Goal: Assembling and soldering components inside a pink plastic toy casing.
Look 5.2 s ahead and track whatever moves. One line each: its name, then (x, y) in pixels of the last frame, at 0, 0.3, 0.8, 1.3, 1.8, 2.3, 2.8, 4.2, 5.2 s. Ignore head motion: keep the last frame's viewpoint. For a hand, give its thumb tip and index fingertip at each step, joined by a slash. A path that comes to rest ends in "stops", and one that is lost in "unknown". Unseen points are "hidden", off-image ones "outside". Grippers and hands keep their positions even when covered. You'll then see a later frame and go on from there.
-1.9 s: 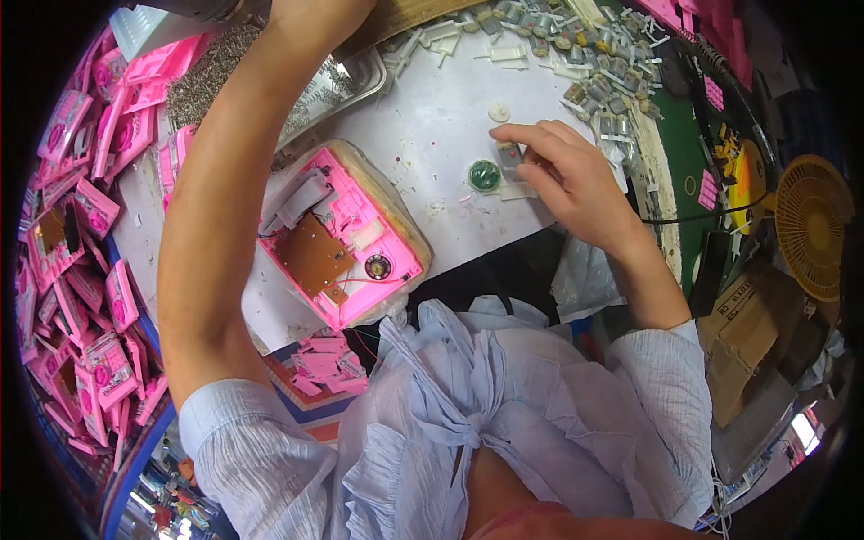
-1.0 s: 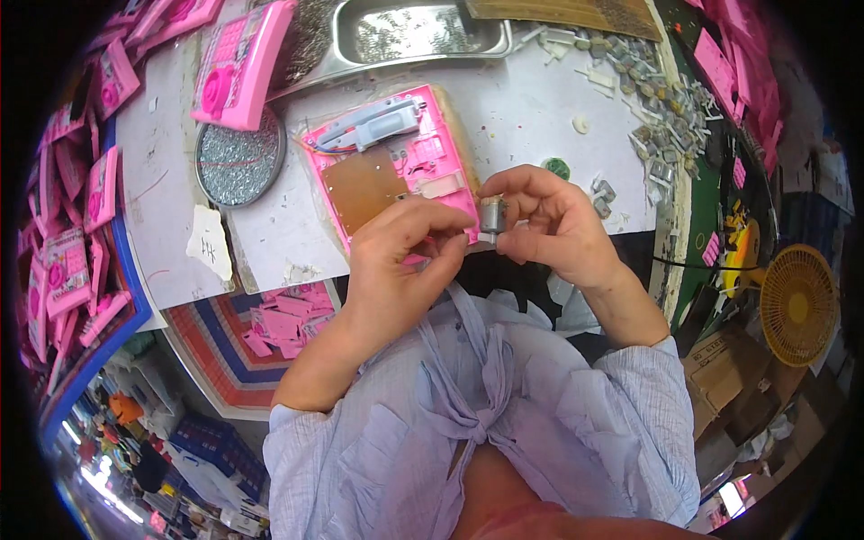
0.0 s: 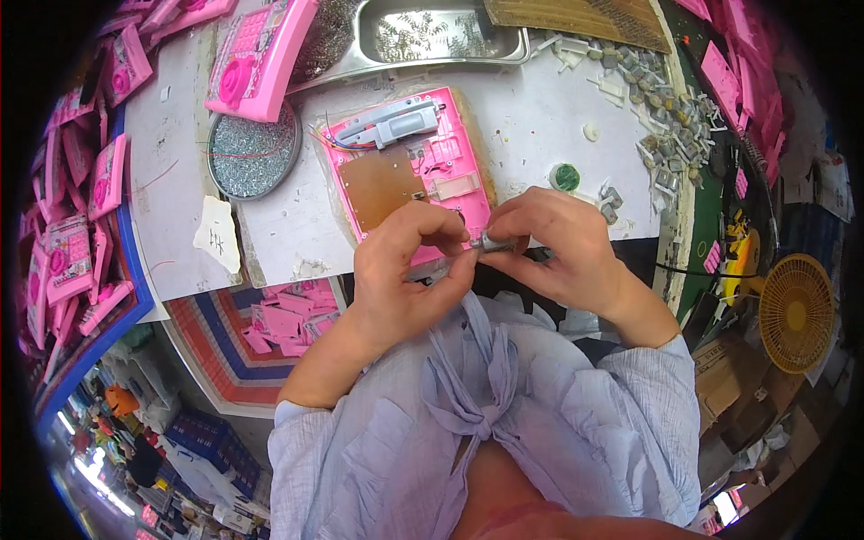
small silver motor: (494, 242) (487, 242) (495, 153) (454, 149) (454, 150) hidden hidden hidden hidden
left hand: (467, 250)/(458, 229) (462, 247)/(457, 236) (438, 214)/(424, 193) (431, 226)/(430, 213) (368, 188)/(361, 170) (313, 183)/(305, 167) (354, 203)/(346, 191) (389, 168)/(385, 161) (434, 155)/(437, 133)
right hand: (493, 260)/(496, 231) (493, 260)/(490, 232) (500, 172)/(496, 133) (468, 159)/(459, 133) (469, 159)/(459, 134) (354, 146)/(343, 125) (354, 156)/(342, 141) (415, 167)/(400, 147) (449, 151)/(462, 135)

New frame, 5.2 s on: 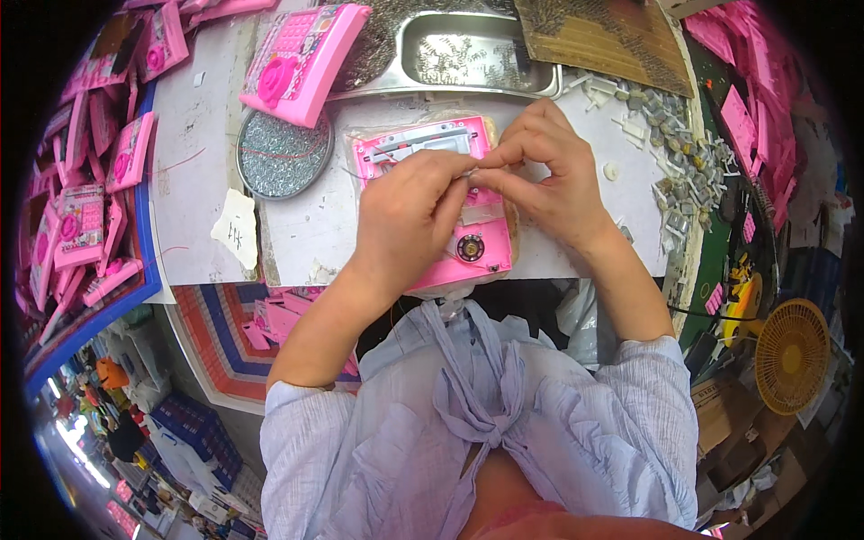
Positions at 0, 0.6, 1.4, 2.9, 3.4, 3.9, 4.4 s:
black soldering iron: hidden (747, 208) (760, 285) (583, 261) (592, 259) stops
left hand: (464, 181)/(470, 160) (466, 190)/(460, 184) stops
right hand: (478, 178)/(492, 165) (751, 224)/(751, 217) (765, 305)/(764, 294) (545, 244)/(562, 223) (560, 247)/(578, 226) (562, 242)/(582, 221) (561, 241)/(580, 219)

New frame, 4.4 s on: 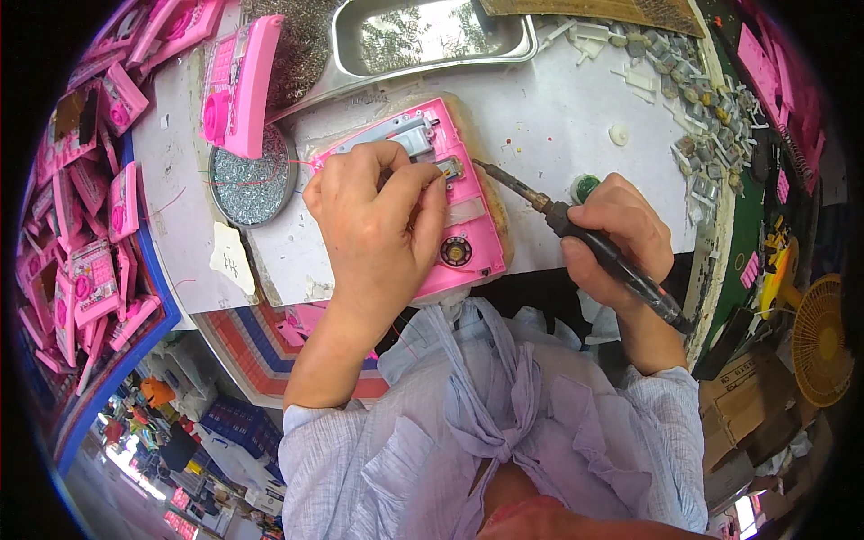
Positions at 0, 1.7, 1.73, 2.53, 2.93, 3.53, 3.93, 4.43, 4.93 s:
black soldering iron: (598, 247) (562, 257) (562, 257) (571, 261) (585, 256) (568, 231) (477, 162) (457, 161) (434, 164)
left hand: (438, 187)/(432, 180) (437, 179)/(438, 172) (437, 179)/(439, 171) (433, 179)/(436, 173) (434, 179)/(438, 166) (371, 194)/(358, 186) (392, 183)/(383, 177) (406, 182)/(392, 180) (405, 189)/(396, 179)
right hand: (558, 235)/(576, 209) (531, 240)/(527, 229) (531, 241)/(526, 228) (543, 242)/(540, 231) (553, 233)/(558, 225) (528, 225)/(544, 193) (428, 182)/(414, 103) (416, 184)/(394, 106) (407, 182)/(366, 121)

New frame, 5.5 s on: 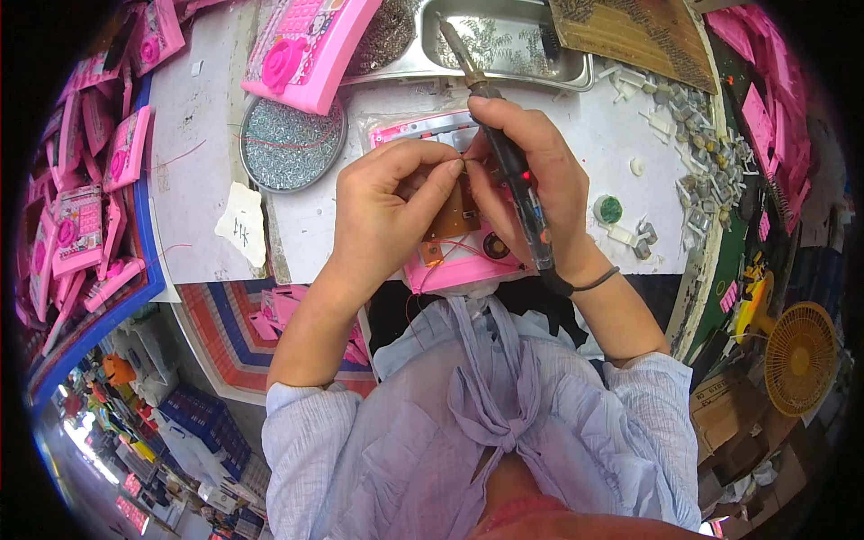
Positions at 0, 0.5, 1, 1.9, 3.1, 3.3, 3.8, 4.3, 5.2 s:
black soldering iron: (510, 159) (595, 190) (575, 243) (572, 239) (568, 236) (567, 234) (573, 237) (568, 232) (566, 228)
left hand: (452, 169)/(451, 164) (448, 176)/(441, 173) (445, 175)/(438, 172) stops
right hand: (478, 170)/(473, 104) (544, 188)/(565, 143) (543, 235)/(550, 207) (541, 229)/(540, 207) (538, 222)/(541, 202) (536, 221)/(541, 201) (541, 225)/(538, 204) (537, 219)/(540, 199) (530, 219)/(538, 191)

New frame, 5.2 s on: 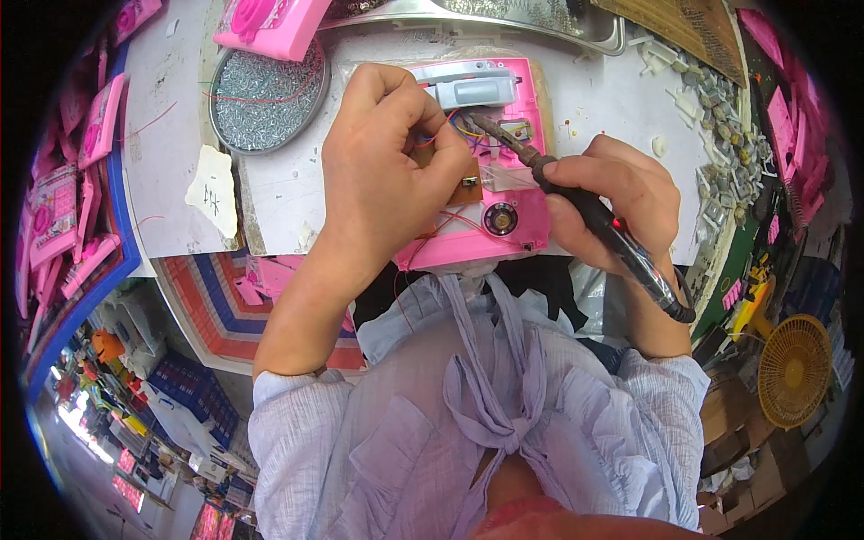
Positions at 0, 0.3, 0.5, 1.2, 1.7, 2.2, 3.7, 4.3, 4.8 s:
black soldering iron: (587, 209) (587, 210) (588, 210) (610, 224) (620, 225) (656, 230) (638, 270) (627, 263) (640, 265)
left hand: (437, 129)/(431, 127) (439, 131)/(431, 129) (438, 130)/(429, 128) (439, 132)/(430, 130) (440, 127)/(431, 128) (451, 139)/(440, 122) (478, 200)/(489, 188) stops
right hand: (544, 193)/(558, 161) (545, 189)/(555, 163) (547, 190)/(555, 164) (564, 207)/(575, 177) (571, 205)/(586, 176) (611, 213)/(632, 184) (598, 263)/(607, 239) (590, 265)/(596, 237) (607, 260)/(614, 238)

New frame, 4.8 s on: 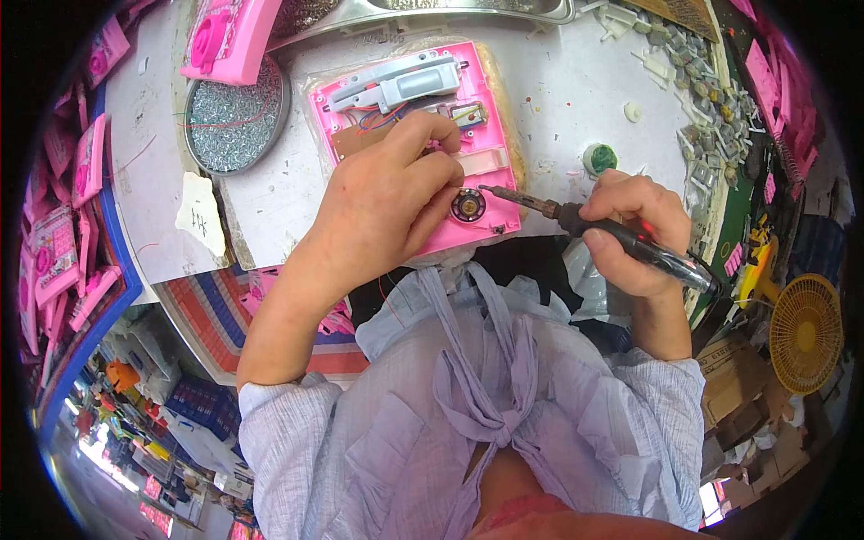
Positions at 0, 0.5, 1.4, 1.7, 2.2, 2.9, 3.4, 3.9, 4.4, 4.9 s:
black soldering iron: (613, 234) (615, 241) (622, 235) (635, 235) (655, 233) (795, 267) (801, 198) (807, 234) hidden hidden
left hand: (443, 193)/(453, 177) (445, 200)/(461, 182) (452, 203)/(457, 192) (453, 205)/(456, 190) (412, 156)/(397, 127) (348, 127)/(348, 115) (314, 100)/(309, 97) (330, 106)/(321, 102) (408, 193)/(405, 180) (442, 192)/(452, 170)
right hand: (584, 235)/(587, 210) (580, 243)/(587, 215) (588, 235)/(592, 210) (600, 231)/(607, 207) (625, 227)/(631, 199) (790, 232)/(792, 227) (787, 149)/(785, 151) (657, 181)/(659, 165) (496, 222)/(505, 206) (470, 217)/(487, 206)

